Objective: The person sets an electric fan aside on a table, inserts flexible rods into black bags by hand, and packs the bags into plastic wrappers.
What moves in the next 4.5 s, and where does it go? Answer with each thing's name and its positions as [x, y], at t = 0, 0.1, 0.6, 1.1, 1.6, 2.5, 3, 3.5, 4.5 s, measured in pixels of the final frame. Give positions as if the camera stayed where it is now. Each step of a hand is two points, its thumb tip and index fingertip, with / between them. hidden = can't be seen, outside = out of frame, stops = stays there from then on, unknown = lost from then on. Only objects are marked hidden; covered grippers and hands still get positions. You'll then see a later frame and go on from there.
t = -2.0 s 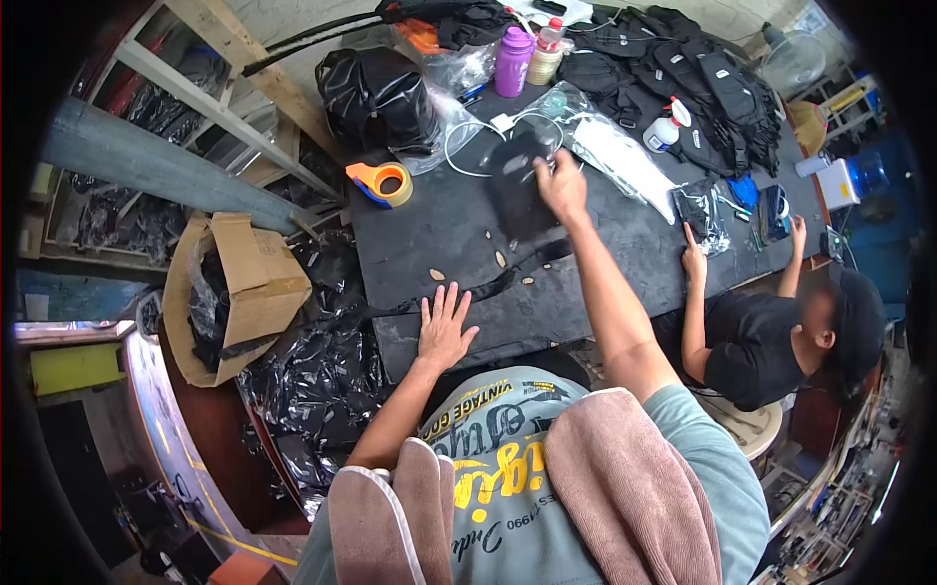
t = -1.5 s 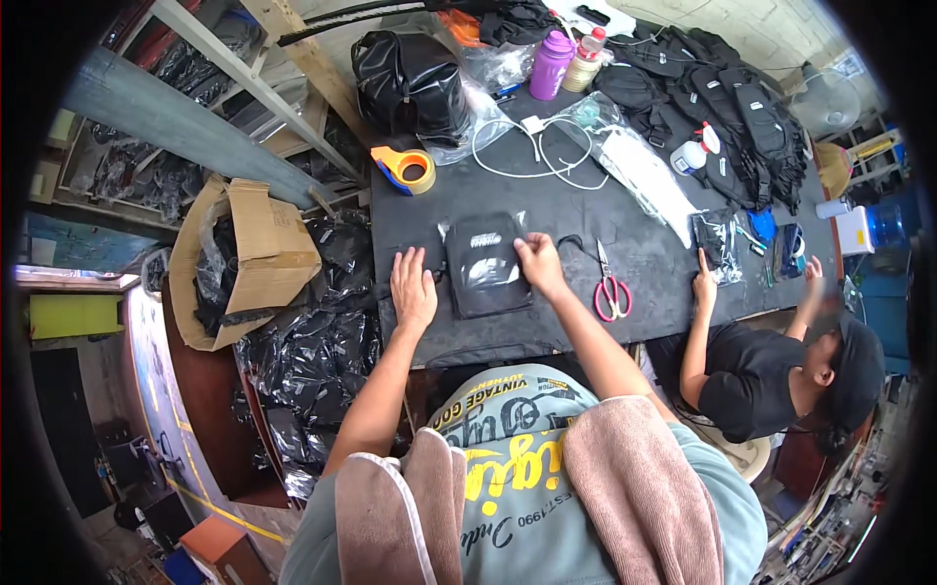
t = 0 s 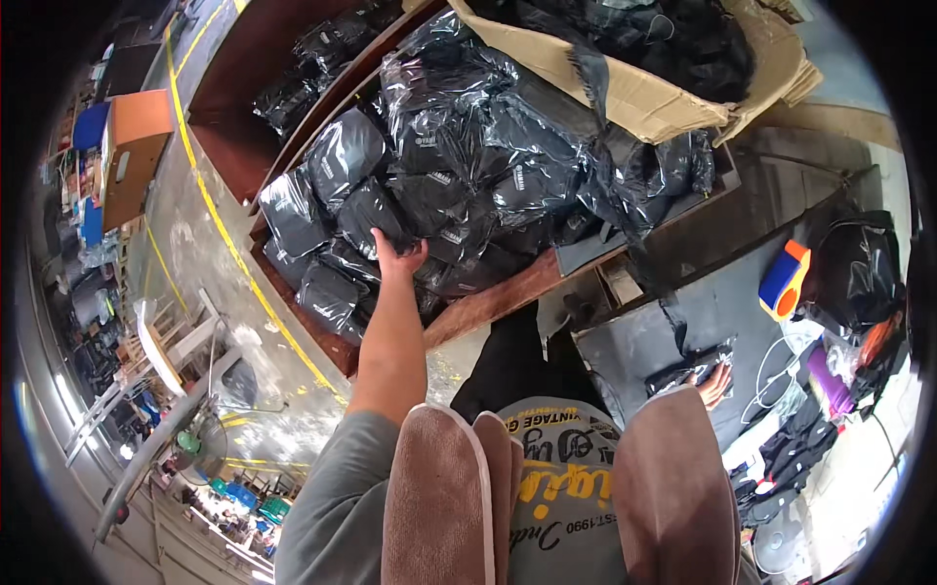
plastic-wrapped black pouch: [378, 219] [383, 216] [409, 256] [626, 448] [686, 434] hidden hidden hidden hidden
plastic-wrapped black pouch: hidden hidden hidden hidden [678, 436] [710, 447] [707, 454] [707, 454] hidden
plastic-wrapped black pouch: [703, 547] [703, 547] [703, 547] [703, 547] [703, 547] [703, 547] [753, 440] [763, 539] [706, 412]
left hand: [371, 227]/[399, 231] [384, 221]/[411, 224] [415, 289]/[421, 274] [599, 435]/[623, 398] [674, 302]/[641, 286] [705, 361]/[686, 330] [710, 379]/[723, 344] [754, 446]/[761, 433] [695, 342]/[702, 317]
right hand: [696, 371]/[726, 363] [697, 372]/[727, 366] [691, 364]/[723, 360] [626, 464]/[690, 456] [697, 455]/[702, 444] [701, 413]/[698, 408] [736, 421]/[734, 433] [752, 487]/[780, 498] [703, 387]/[735, 385]

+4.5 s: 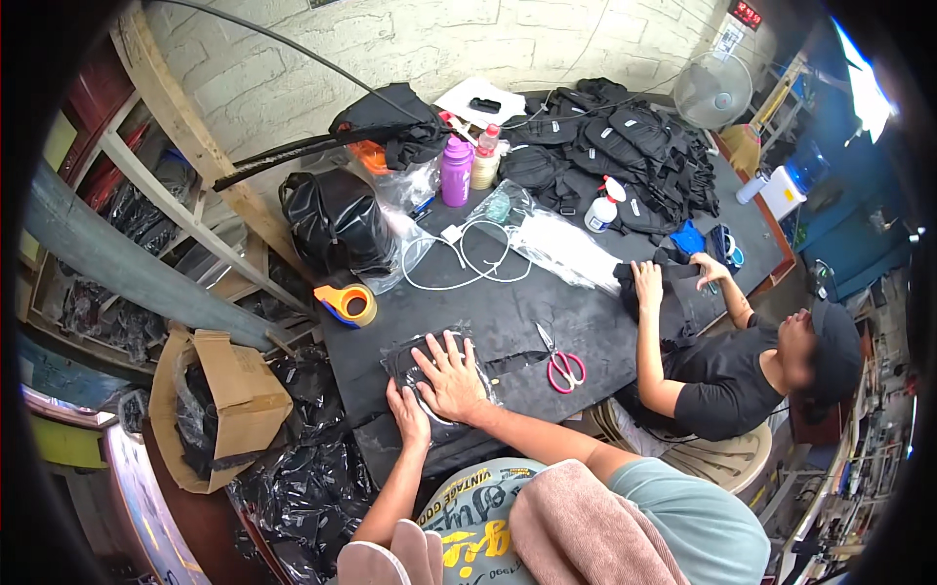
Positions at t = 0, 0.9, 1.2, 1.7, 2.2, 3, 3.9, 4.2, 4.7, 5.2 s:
plastic-wrapped black pouch: hidden hidden hidden hidden [289, 475] [400, 356] [463, 319] [466, 268] [480, 276] [498, 394]
left hand: [403, 386]/[394, 374] [369, 496]/[363, 492] [360, 493]/[376, 491] [312, 522]/[314, 518] [241, 409]/[246, 405] [368, 341]/[357, 316] [422, 360]/[396, 364] [428, 363]/[397, 366] [429, 357]/[397, 363] [427, 349]/[394, 359]
right hand: [420, 385]/[417, 349] [436, 374]/[432, 340] [445, 370]/[435, 337] [430, 376]/[428, 343] [417, 360]/[415, 331] [463, 323]/[468, 289] [448, 347]/[477, 337] [454, 348]/[482, 339] [453, 342]/[477, 338] [501, 369]/[506, 358]

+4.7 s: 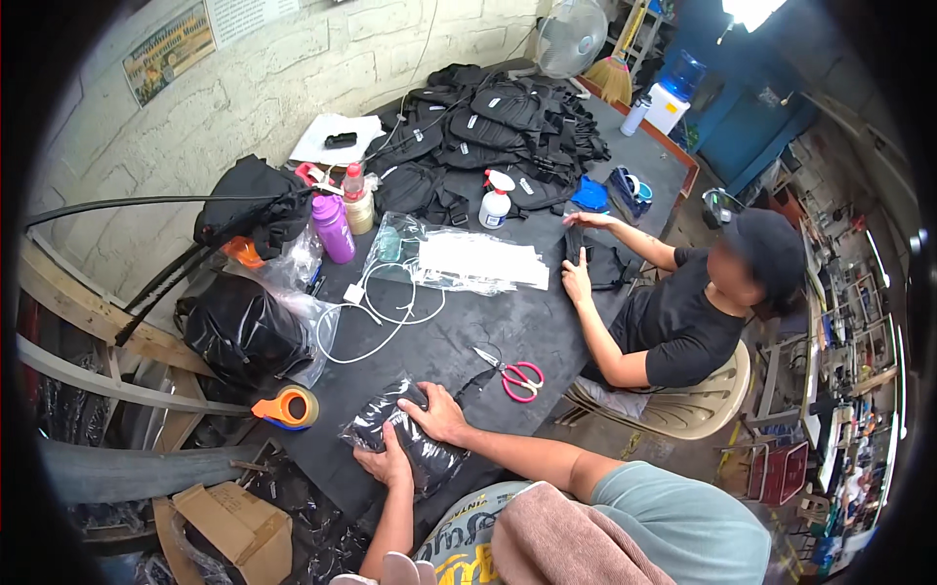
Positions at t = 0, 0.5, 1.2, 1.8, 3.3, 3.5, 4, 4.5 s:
long black fabric strip: [474, 383] [461, 403] [413, 426] [396, 450] [388, 486] [392, 473] [392, 479] [407, 478]
plastic-wrapped black pouch: [406, 436] [416, 442] [412, 445] [424, 484] stops
left hand: [387, 424]/[361, 438] [381, 416]/[356, 436] [380, 415]/[355, 435] [373, 480]/[365, 478] [409, 477]/[399, 471] [417, 482]/[406, 480] [407, 487]/[400, 484] [394, 468]/[407, 474]
right hand: [403, 402]/[423, 383] [459, 403]/[459, 390] [397, 424]/[406, 417] [402, 428]/[409, 422] [390, 480]/[396, 481] [381, 458]/[387, 461] [378, 455]/[382, 448] [426, 485]/[410, 469]

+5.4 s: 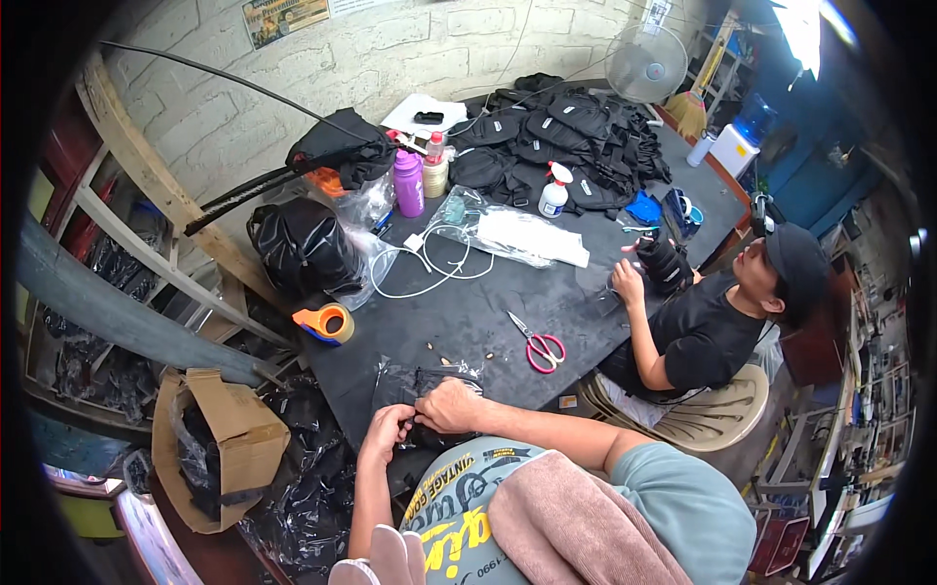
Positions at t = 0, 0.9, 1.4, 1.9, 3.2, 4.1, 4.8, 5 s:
long black fabric strip: [413, 415] [413, 416] [416, 415] [405, 422] [408, 415] [419, 412] [408, 392] [403, 387]
red-handled scissors: [537, 344] [537, 344] [537, 344] [537, 344] [537, 344] [537, 344] [534, 341] [503, 355]
left hand: [406, 408]/[416, 412] [409, 418]/[411, 417] [415, 440]/[409, 447] [397, 417]/[402, 415] [411, 419]/[409, 415] [415, 423]/[412, 426] [398, 394]/[395, 396] [392, 390]/[388, 390]
right hand: [421, 416]/[433, 405] [417, 409]/[420, 422] [424, 398]/[433, 400] [420, 430]/[428, 425] [414, 416]/[415, 408] [433, 406]/[433, 398] [541, 356]/[549, 345] [522, 369]/[530, 351]

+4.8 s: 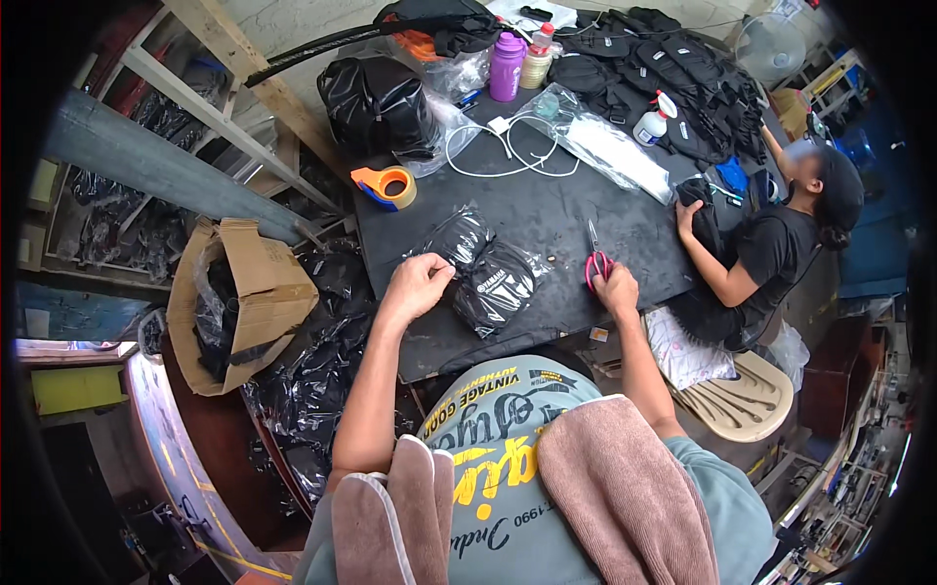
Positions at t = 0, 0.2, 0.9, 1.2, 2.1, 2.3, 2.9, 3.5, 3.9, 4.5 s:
long black fabric strip: [460, 271] [457, 264] hidden hidden hidden [420, 357] [419, 426] [437, 335] [441, 309] [445, 310]
plastic-wrapped black pouch: [482, 272] [482, 272] [477, 271] [483, 264] [479, 266] [477, 293] [202, 509] hidden hidden hidden
red-handled scissors: [597, 257] [568, 259] [577, 250] [589, 258] stops
left hand: [449, 270]/[444, 272] [445, 264]/[440, 264] [449, 294]/[437, 325] [473, 284]/[464, 295] [459, 323]/[423, 291] [420, 369]/[408, 363] [423, 427]/[418, 421] [434, 342]/[431, 337] [442, 312]/[437, 306] [447, 315]/[442, 310]
right hand: [598, 276]/[609, 267] [582, 280]/[594, 265] [578, 265]/[594, 258] [516, 251]/[530, 235] [516, 297]/[512, 277] [509, 292]/[506, 285] [252, 460]/[244, 445] [767, 166]/[763, 142] [590, 242]/[578, 205] [524, 312]/[534, 303]

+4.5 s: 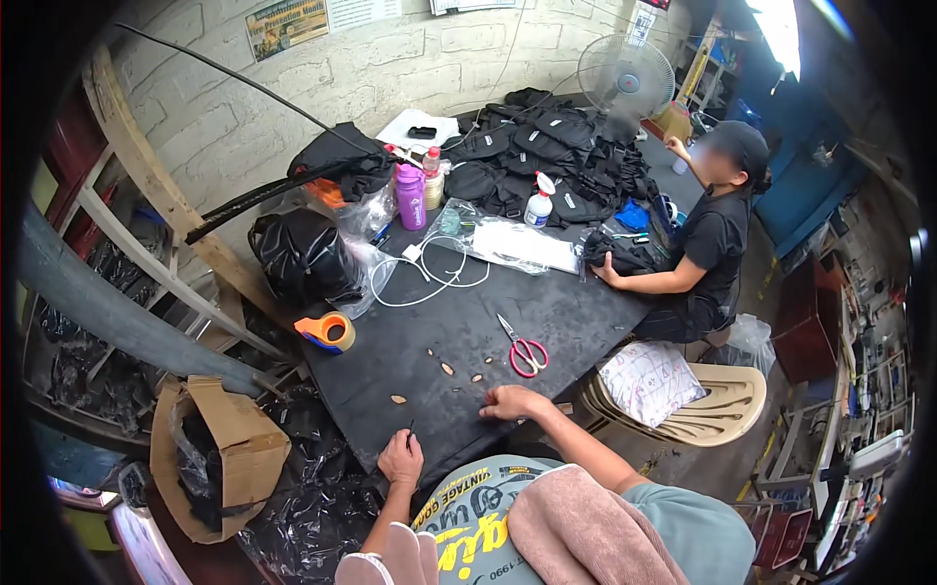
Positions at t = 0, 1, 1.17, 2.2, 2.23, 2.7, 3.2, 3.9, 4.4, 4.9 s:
long black fabric strip: [410, 431] [404, 431] [405, 428] [446, 418] [445, 419] [440, 398] [455, 394] [433, 389] [398, 443] [372, 455]
left hand: [413, 435]/[408, 432] [408, 432]/[403, 429] [408, 431]/[403, 428] [443, 415]/[439, 422] [442, 416]/[439, 421] [373, 425]/[369, 425] [396, 432]/[390, 431] [340, 452]/[334, 442] [325, 517]/[315, 514] outside
right hand: [481, 414]/[488, 403] [479, 422]/[494, 422] [479, 422]/[493, 421] [449, 425]/[449, 414] [449, 425]/[450, 416] [510, 363]/[514, 369] [508, 367]/[514, 374] [544, 312]/[545, 320] [513, 320]/[518, 311] [419, 457]/[418, 454]

